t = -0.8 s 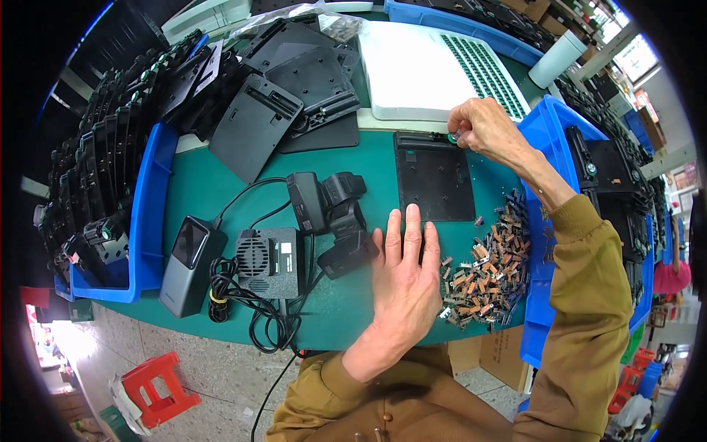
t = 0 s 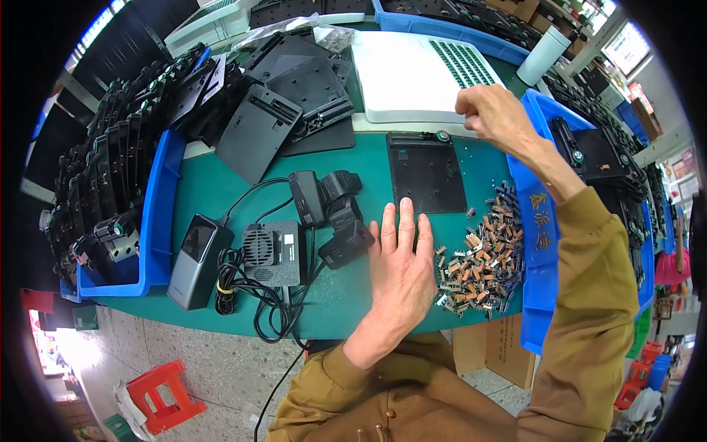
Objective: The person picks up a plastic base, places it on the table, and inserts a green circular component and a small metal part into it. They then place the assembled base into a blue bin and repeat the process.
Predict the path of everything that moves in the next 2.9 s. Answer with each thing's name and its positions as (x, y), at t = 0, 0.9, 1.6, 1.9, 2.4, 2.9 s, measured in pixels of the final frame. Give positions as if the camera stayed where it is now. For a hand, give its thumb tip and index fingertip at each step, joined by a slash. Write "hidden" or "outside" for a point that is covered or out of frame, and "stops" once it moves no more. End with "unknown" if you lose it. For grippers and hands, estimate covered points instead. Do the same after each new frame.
small metal part: (471, 212) (471, 212) (465, 209) (463, 207) (460, 205) (457, 189)
right hand: (471, 122)/(465, 115) (480, 229)/(468, 219) (483, 226)/(480, 216) (488, 227)/(489, 218) (470, 202)/(456, 197) (470, 188)/(456, 188)

